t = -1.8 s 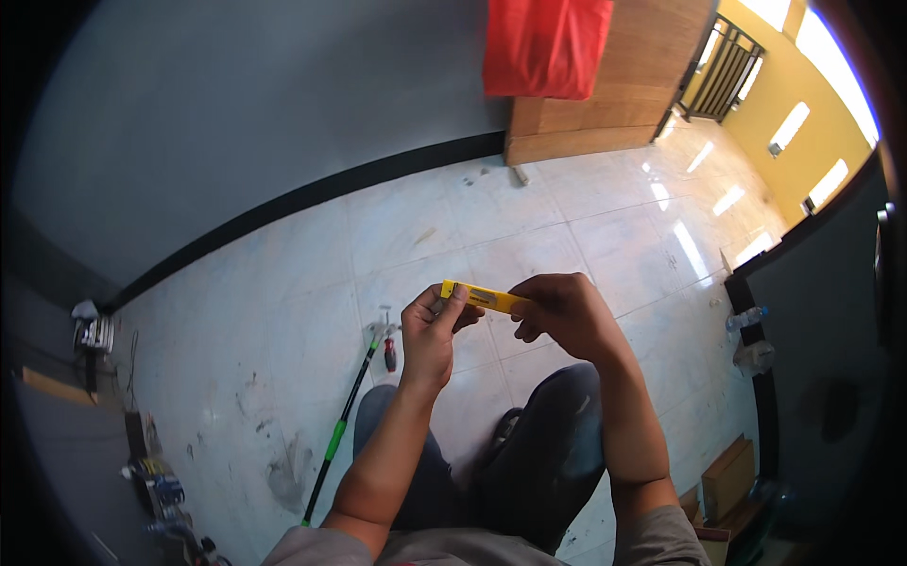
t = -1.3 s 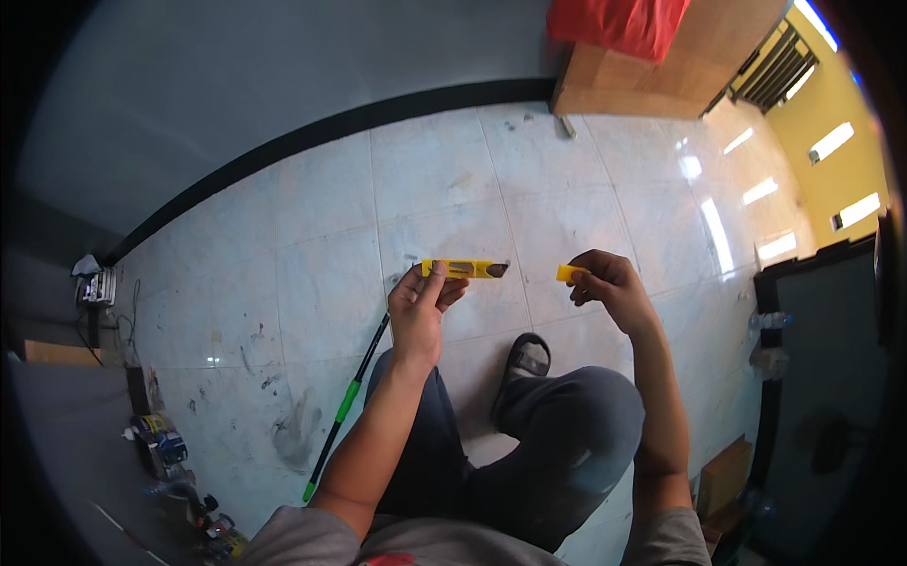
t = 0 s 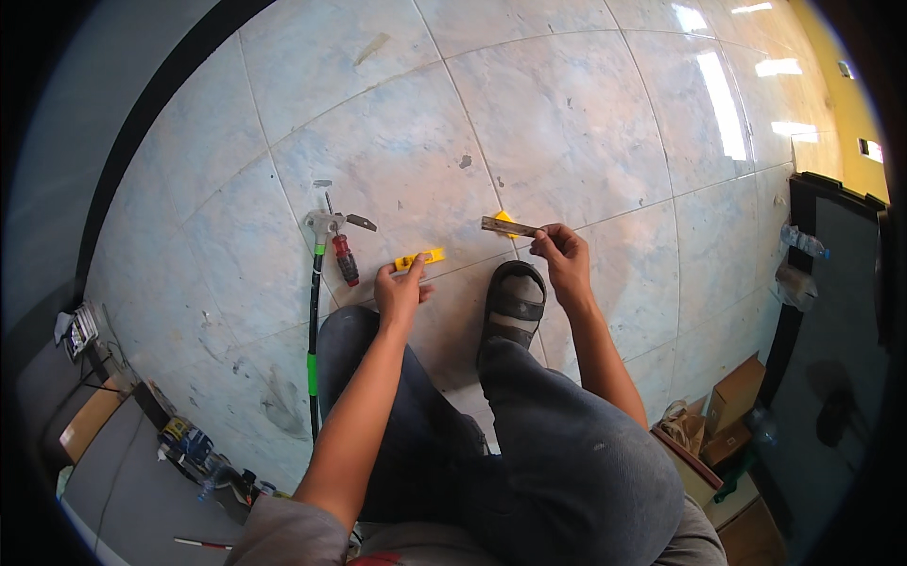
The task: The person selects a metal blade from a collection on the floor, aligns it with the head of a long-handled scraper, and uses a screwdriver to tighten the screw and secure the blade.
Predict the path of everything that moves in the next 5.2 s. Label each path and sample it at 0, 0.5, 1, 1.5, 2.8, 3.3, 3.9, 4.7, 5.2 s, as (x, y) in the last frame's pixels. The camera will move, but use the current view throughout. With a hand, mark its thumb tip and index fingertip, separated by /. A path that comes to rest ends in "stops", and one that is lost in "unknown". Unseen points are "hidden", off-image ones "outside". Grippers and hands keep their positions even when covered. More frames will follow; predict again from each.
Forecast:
bunch of rusty blades: (510, 228) (442, 240) (457, 246) (427, 243) (445, 260) (443, 260) (431, 249) (432, 255) (406, 246)
mottled metal blade: hidden hidden hidden (483, 244) (469, 211) stops
left hand: (421, 255)/(410, 262) (463, 239)/(467, 225) (470, 257)/(475, 245) (441, 249)/(447, 239) (458, 269)/(463, 262) (454, 261)/(458, 260) (444, 249)/(450, 254) (444, 253)/(443, 264) (419, 240)/(424, 244)
right hand: (538, 231)/(536, 235) (487, 257)/(481, 258) (475, 245)/(471, 244) (485, 235)/(486, 238) (470, 253)/(468, 253) (463, 258)/(463, 259) (456, 260)/(460, 255) (458, 257)/(462, 256) (501, 207)/(502, 212)

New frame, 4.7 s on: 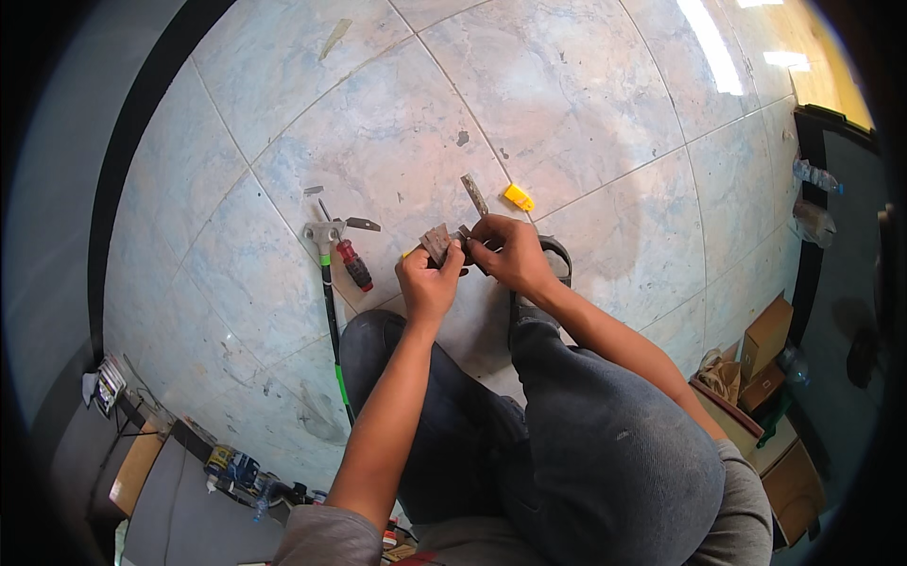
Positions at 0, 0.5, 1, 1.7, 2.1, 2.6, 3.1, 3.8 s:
bunch of rusty blades: (442, 245) (414, 242) (420, 234) (447, 219) (467, 228) (474, 232) (470, 234) (477, 228)
rusty metal blade: hidden (507, 196) (484, 171) stops
black metal blade: hidden (454, 240) (460, 231) (501, 160) stops
left hand: (454, 241)/(456, 252) (426, 233)/(433, 236) (432, 222)/(440, 226) (451, 220)/(464, 210) (471, 232)/(481, 230) (471, 230)/(482, 237) (464, 233)/(477, 235) (464, 229)/(474, 230)
right hand: (470, 243)/(474, 241) (507, 182)/(508, 186) (487, 219)/(486, 219) (525, 180)/(524, 177) (479, 222)/(477, 222) (486, 222)/(480, 223) (488, 217)/(483, 213) (492, 214)/(492, 216)

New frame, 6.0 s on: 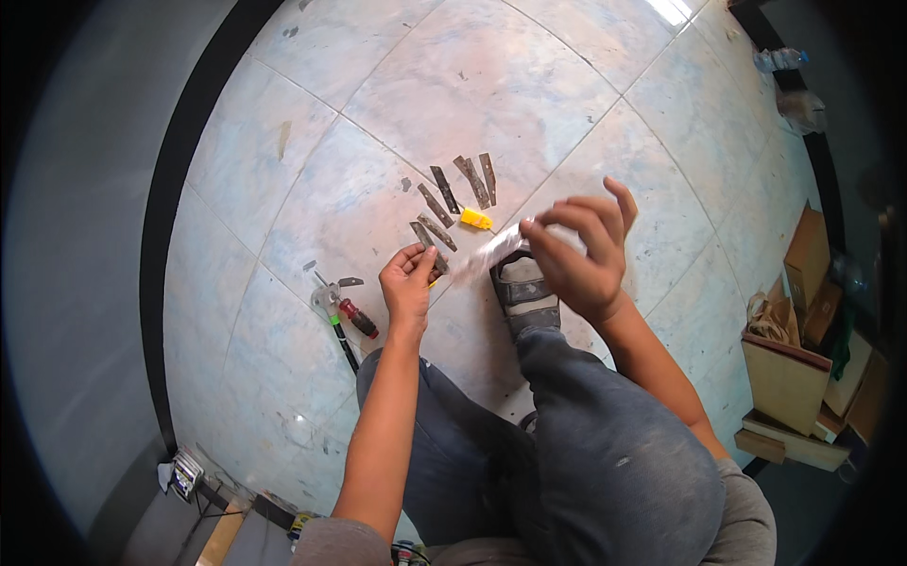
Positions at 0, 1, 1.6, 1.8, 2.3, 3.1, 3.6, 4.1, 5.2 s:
rusty metal blade: (490, 255) (527, 183) stops
grey metal blade: (428, 246) (472, 259) (495, 245) (486, 255) (450, 248) (440, 262) (410, 255) (415, 236) (384, 229)
left hand: (430, 250)/(426, 247) (456, 281)/(471, 268) (438, 248)/(418, 224) (434, 250)/(442, 237) (439, 254)/(441, 259) (443, 277)/(440, 266) (407, 263)/(409, 274) (390, 242)/(399, 271) (368, 248)/(375, 248)
right hand: (531, 231)/(529, 232) (502, 244)/(498, 269) (520, 291)/(519, 289) (512, 299)/(514, 295) (509, 237)/(502, 235) (530, 273)/(444, 218) (509, 284)/(436, 232) (490, 264)/(472, 168) (525, 194)/(534, 159)

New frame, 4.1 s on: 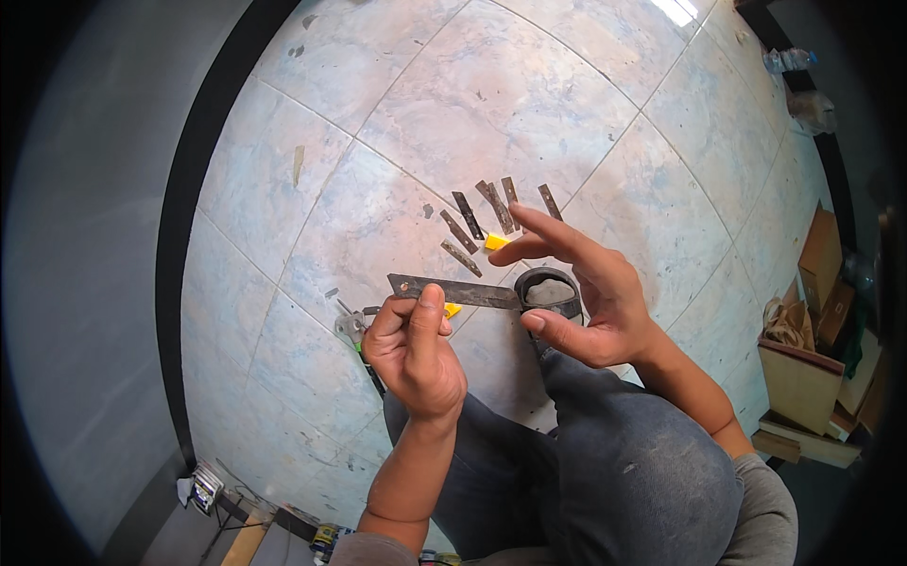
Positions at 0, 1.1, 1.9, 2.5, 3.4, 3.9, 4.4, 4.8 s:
yellow case cap: (496, 242) (496, 242) (507, 245) (517, 238) stops
grey metal blade: (455, 291) (409, 259) (421, 249) stops
green and black long-handled scraper: (377, 382) (377, 382) (377, 382) (384, 405) (380, 422) (375, 401) (339, 370) (344, 372)
worn chipped blade: (371, 310) (371, 310) (371, 310) (371, 310) (402, 332) (398, 327) (480, 188) (526, 148)
left hand: (425, 290)/(436, 319) (393, 278)/(400, 276) (432, 323)/(421, 316) (376, 366)/(364, 364) (387, 395)/(378, 394) (383, 387)/(374, 385) (342, 364)/(336, 364) (344, 362)/(333, 361)
right hand: (529, 314)/(511, 220) (552, 223)/(560, 186) (519, 256)/(519, 240) (520, 257)/(514, 226) (423, 329)/(423, 326) (422, 324)/(425, 321) (495, 196)/(496, 192) (535, 131)/(543, 121)

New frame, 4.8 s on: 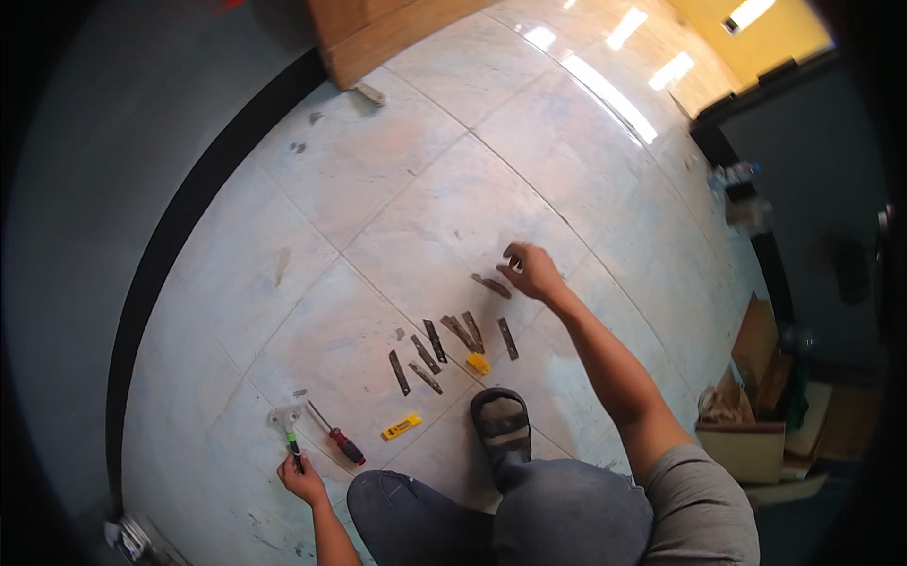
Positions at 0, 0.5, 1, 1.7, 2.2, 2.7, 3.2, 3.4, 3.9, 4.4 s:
green and black long-handled scraper: (299, 466) (320, 503) stops
metal putty knife: (367, 92) (367, 92) (360, 102) (361, 93) (366, 111) (387, 322) (404, 379) (402, 376) (401, 374) (389, 365)
left hand: (300, 457)/(289, 454) (411, 399)/(355, 393) (413, 400)/(356, 407) (424, 394)/(364, 402) (427, 394)/(366, 400) (420, 376)/(360, 390) (413, 370)/(356, 388) stops
right hand: (495, 267)/(502, 257) (373, 126)/(385, 78) (365, 135)/(370, 108) (376, 101)/(381, 102) (380, 143)/(391, 116) (426, 347)/(428, 313) (434, 398)/(420, 369) (432, 398)/(419, 372) (424, 391)/(415, 363) (409, 381)/(409, 358)

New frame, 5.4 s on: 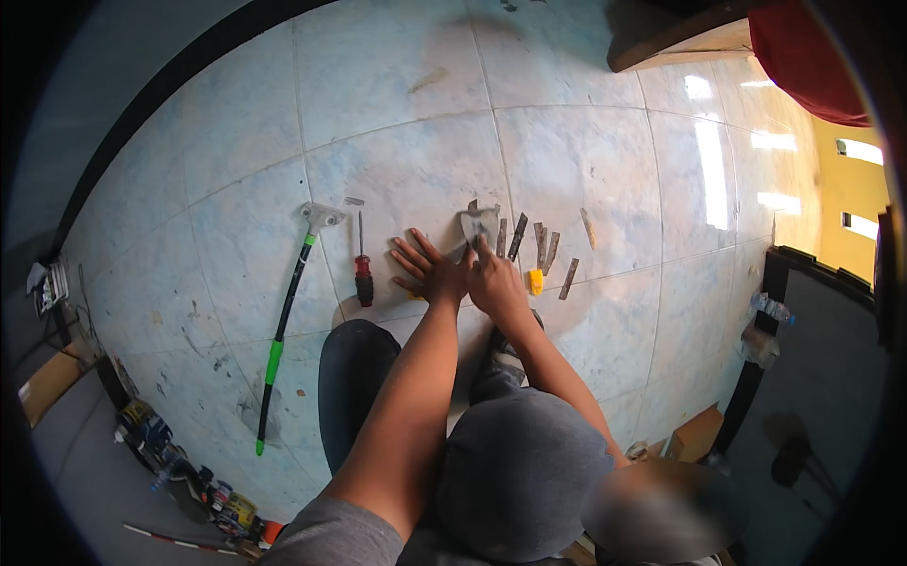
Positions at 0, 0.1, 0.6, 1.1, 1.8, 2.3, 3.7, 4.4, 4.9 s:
right hand: (471, 256)/(482, 237) (474, 254)/(484, 233) (488, 263)/(492, 239) (492, 261)/(498, 237) (491, 260)/(497, 235) (492, 262)/(498, 238) (482, 262)/(487, 242) (470, 261)/(477, 238) (467, 269)/(473, 237)

